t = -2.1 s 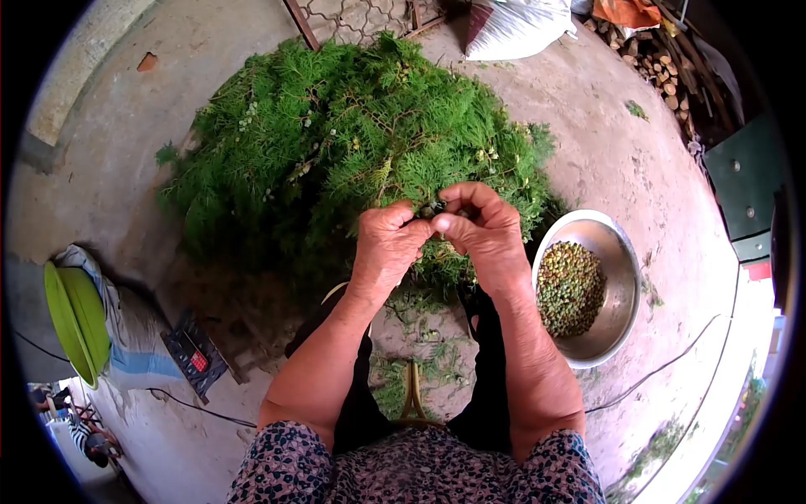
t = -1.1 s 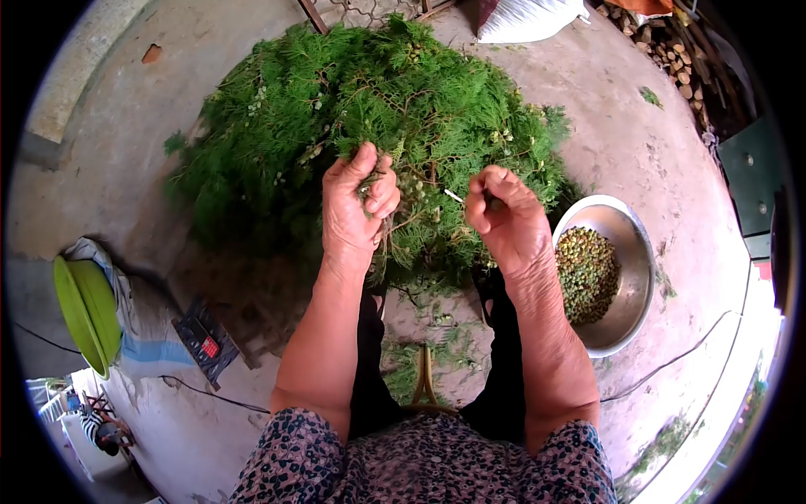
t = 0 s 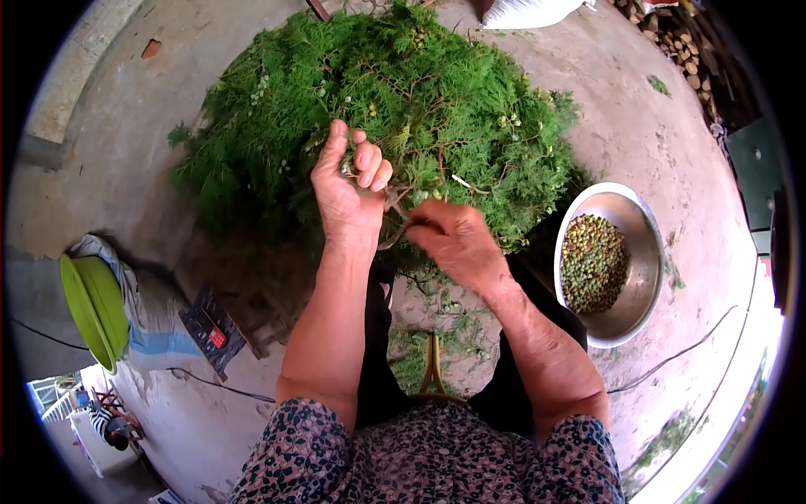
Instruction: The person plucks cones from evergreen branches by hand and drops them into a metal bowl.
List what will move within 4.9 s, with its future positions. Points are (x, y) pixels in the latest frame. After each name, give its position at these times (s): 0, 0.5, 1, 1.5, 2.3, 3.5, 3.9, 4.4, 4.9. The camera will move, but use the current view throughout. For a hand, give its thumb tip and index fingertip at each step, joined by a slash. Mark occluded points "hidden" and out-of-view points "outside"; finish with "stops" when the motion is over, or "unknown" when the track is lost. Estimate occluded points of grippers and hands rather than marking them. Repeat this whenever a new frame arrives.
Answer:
evergreen sprig with cones: (393, 202) (421, 177) (448, 205) (454, 195) (456, 196) (453, 195) (425, 176) (452, 198) (453, 206)
handful of small green cones: hidden hidden hidden hidden hidden (559, 156) (556, 161) (551, 167) (547, 175)
left hand: (327, 125)/(356, 136) (414, 132)/(321, 99) (467, 209)/(471, 169) (437, 160)/(438, 183) (454, 167)/(445, 188) (370, 138)/(372, 181) (329, 129)/(345, 185) (410, 169)/(417, 186) (415, 182)/(402, 205)
right hand: (416, 234)/(415, 220) (478, 181)/(475, 174) (476, 197)/(469, 180) (493, 154)/(486, 149) (486, 154)/(478, 147) (575, 135)/(564, 136) (487, 182)/(478, 192) (478, 157)/(484, 138) (549, 124)/(538, 123)

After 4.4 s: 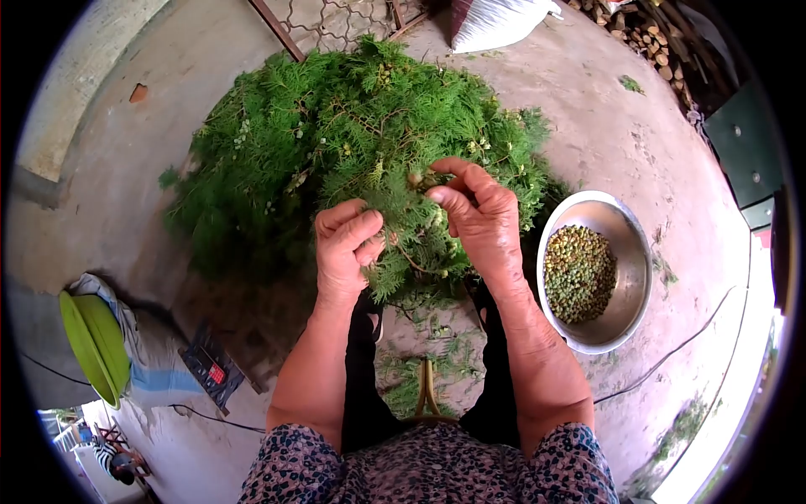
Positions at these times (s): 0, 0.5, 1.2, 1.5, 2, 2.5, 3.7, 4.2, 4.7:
evergreen sprig with cones: (411, 233) (410, 241) (411, 243) (419, 248) (429, 245) (408, 227) (426, 211) (404, 220) (398, 224)
handful of small green cones: (504, 192) (498, 200) (489, 210) hidden hidden hidden hidden hidden hidden
left hand: (369, 212)/(377, 225) (373, 223)/(365, 244) (370, 223)/(370, 215) (384, 230)/(374, 230) (343, 189)/(351, 222) (315, 182)/(341, 224) (365, 211)/(387, 189) (404, 195)/(404, 192) (360, 178)/(381, 188)
right hand: (431, 193)/(437, 174) (496, 151)/(486, 152) (489, 160)/(477, 168) (442, 187)/(438, 192) (631, 223)/(639, 231) (435, 261)/(429, 252) (423, 224)/(424, 220) (402, 261)/(390, 245) (460, 211)/(459, 205)

